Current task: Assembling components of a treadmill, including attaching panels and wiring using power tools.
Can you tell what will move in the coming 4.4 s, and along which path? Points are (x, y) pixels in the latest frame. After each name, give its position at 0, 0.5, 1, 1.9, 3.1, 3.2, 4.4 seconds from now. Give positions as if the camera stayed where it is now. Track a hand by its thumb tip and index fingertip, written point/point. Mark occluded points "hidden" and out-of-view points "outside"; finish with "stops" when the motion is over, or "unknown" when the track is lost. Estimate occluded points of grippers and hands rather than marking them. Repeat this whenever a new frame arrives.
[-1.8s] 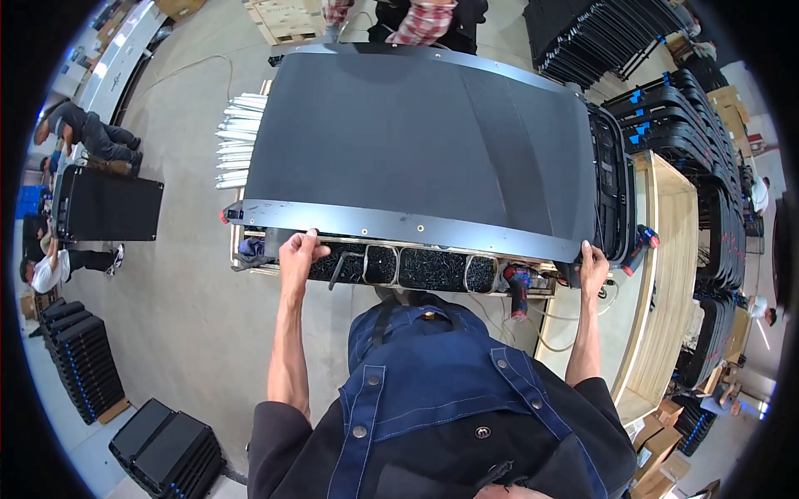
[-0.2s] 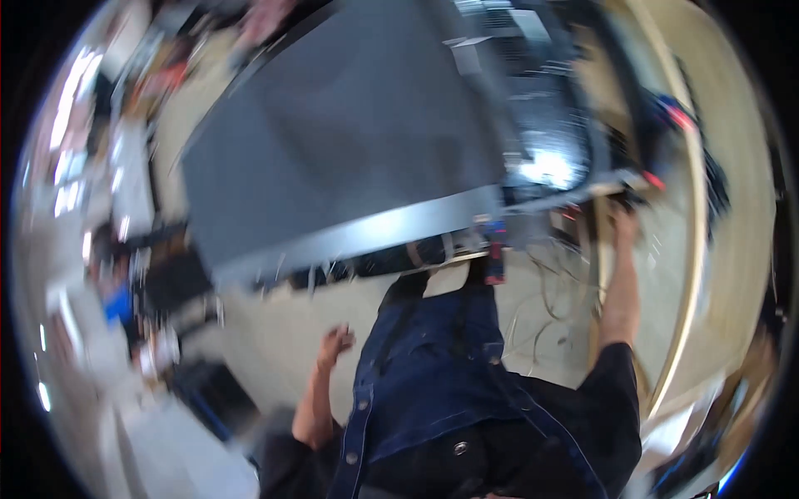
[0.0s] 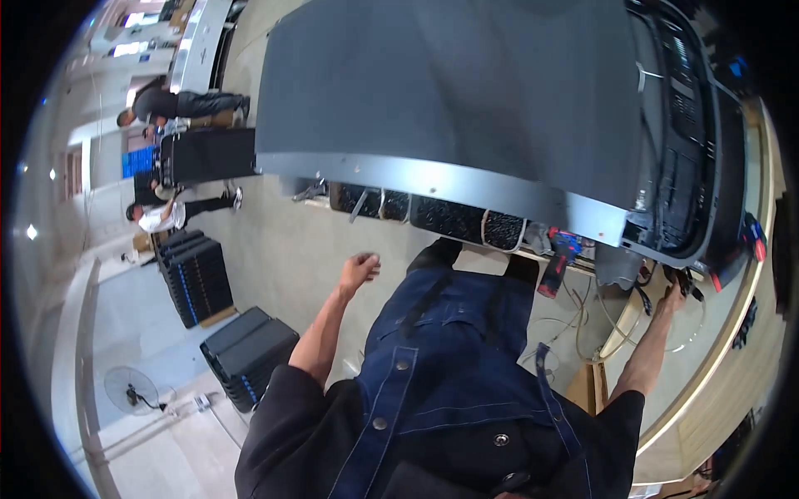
black pneumatic screwdriver with clear hose: (680, 279) (666, 393) (507, 347) (361, 231) (282, 160) (282, 159) (285, 179)
flat metal wrench: (360, 203) (360, 203) (360, 203) (360, 203) (369, 191) (374, 190) (333, 215)
left hand: (376, 255)/(377, 257) (367, 189)/(363, 189) (367, 186)/(364, 183) (347, 243)/(346, 230) (371, 198)/(367, 194) (373, 197)/(366, 192) (320, 164)/(335, 172)
right hand: (678, 271)/(680, 271) (687, 408)/(688, 394) (527, 352)/(544, 321) (390, 200)/(414, 163) (312, 169)/(296, 142) (312, 167)/(298, 139) (304, 170)/(305, 132)

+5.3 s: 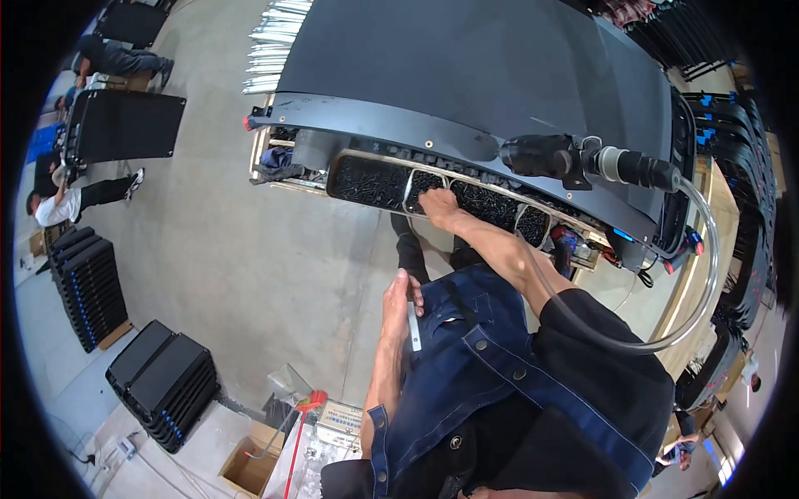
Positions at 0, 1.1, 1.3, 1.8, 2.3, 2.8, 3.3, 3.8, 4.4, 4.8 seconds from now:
black pneumatic screwdriver with clear hose: (556, 157) (556, 157) (556, 157) (556, 157) (556, 157) (556, 157) (534, 133) (534, 126) (531, 131) (557, 129)
flat metal wrench: (413, 324) (433, 308) (464, 295) (495, 250) (499, 235) (458, 242) (461, 202) (481, 202) (494, 200) (500, 199)
left hand: (399, 270)/(416, 286) (411, 262)/(423, 261) (441, 250)/(446, 244) (486, 254)/(484, 239) (487, 238)/(489, 222) (487, 193)/(483, 200) (490, 154)/(492, 161) (493, 160)/(492, 149) (477, 156)/(475, 150) (495, 174)/(500, 170)
right hand: (429, 206)/(427, 201) (424, 200)/(423, 196) (459, 236)/(454, 227) (500, 253)/(504, 242) (502, 235)/(503, 226) (531, 219)/(533, 205) (497, 163)/(521, 99) (508, 148)/(521, 116) (520, 163)/(529, 103) (520, 128)/(548, 91)

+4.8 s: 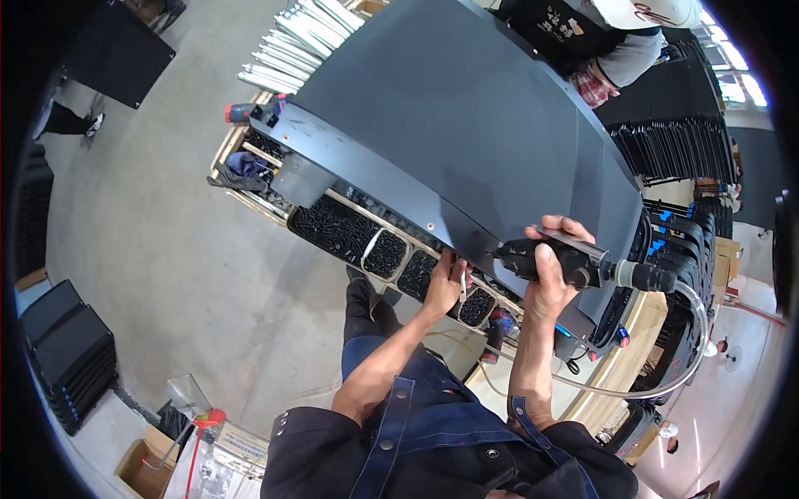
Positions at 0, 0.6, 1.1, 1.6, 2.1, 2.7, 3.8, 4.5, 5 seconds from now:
black pneumatic screwdriver with clear hose: (564, 262) (571, 250) (571, 431) (560, 363) (562, 353) stops
orange pneumatic screwdriver: hidden hidden hidden hidden hidden (515, 349) (558, 452) (546, 438) (556, 431)
flat metal wrench: (463, 284) (359, 236) (341, 233) stops
left hand: (462, 258)/(466, 254) (344, 242)/(342, 233) (422, 219)/(435, 221) (414, 303)/(411, 306) (406, 325)/(399, 326) (424, 290)/(420, 271) (417, 274)/(426, 275) (424, 281)/(426, 272) (421, 280)/(426, 279)
right hand: (534, 252)/(566, 223) (543, 234)/(572, 211) (574, 415)/(571, 420) (552, 360)/(560, 360) (548, 375)/(544, 372) (515, 336)/(517, 334) (581, 455)/(576, 439) (560, 435)/(561, 424) (565, 427)/(576, 409)

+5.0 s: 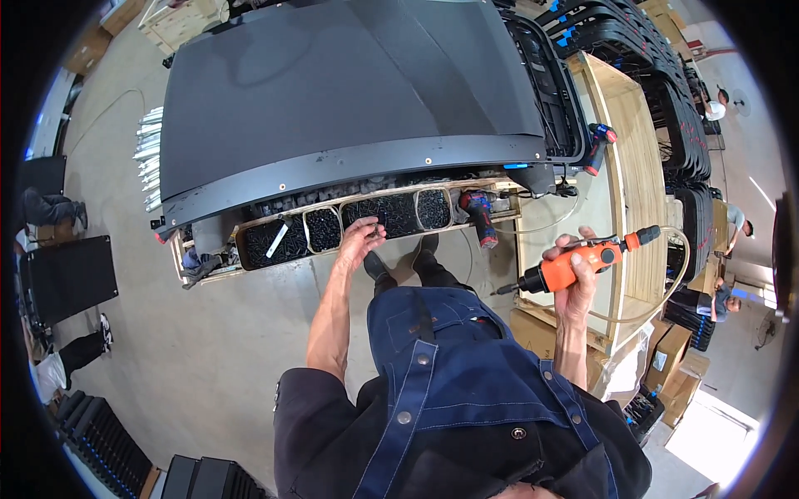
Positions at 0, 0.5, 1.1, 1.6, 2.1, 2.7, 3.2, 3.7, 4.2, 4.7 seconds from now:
orange pneumatic screwdriver: (574, 266) (571, 232) (605, 196) (628, 171) (586, 135) (595, 135) (615, 145) (593, 160) (566, 173) (489, 134)
handful of small black screws: (372, 232) (435, 242) (497, 209) (534, 174) (532, 192) (522, 205) (505, 193) (487, 192) (449, 195) (436, 190)
left hand: (371, 223)/(377, 219) (427, 238)/(434, 228) (494, 200)/(498, 203) (525, 159)/(536, 167) (526, 174)/(536, 188) (523, 189)/(528, 193) (499, 180)/(507, 182) (479, 185)/(488, 190) (448, 185)/(453, 187) (430, 170)/(442, 180)
right hand: (577, 256)/(581, 230) (571, 222)/(573, 191) (605, 187)/(603, 169) (616, 164)/(625, 149) (562, 137)/(566, 114) (566, 136)/(575, 117) (600, 141)/(601, 116) (592, 152)/(588, 131) (561, 162)/(568, 139) (450, 138)/(468, 107)

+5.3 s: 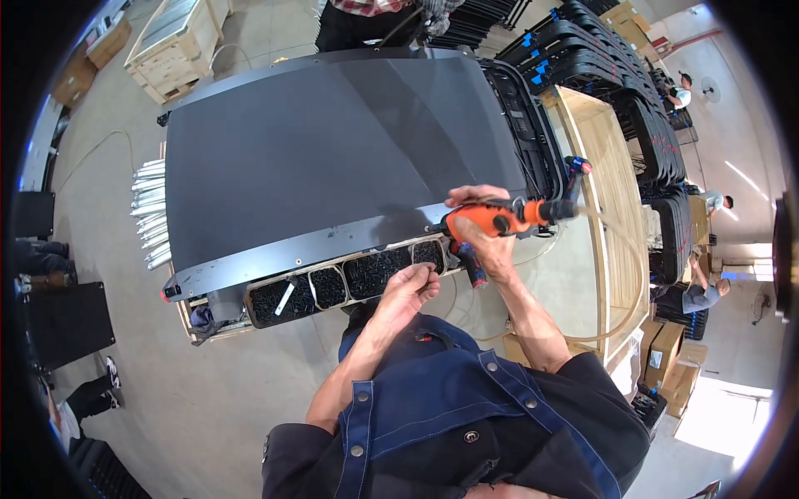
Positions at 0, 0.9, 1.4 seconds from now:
orange pneumatic screwdriver: (493, 218) (500, 232) (452, 248)
handful of small black screws: (427, 277) (393, 275) (354, 282)
left hand: (422, 269)/(432, 266) (383, 271)/(392, 268) (346, 279)/(353, 274)
right hand: (454, 224)/(471, 195) (492, 228)/(490, 196) (446, 241)/(450, 209)

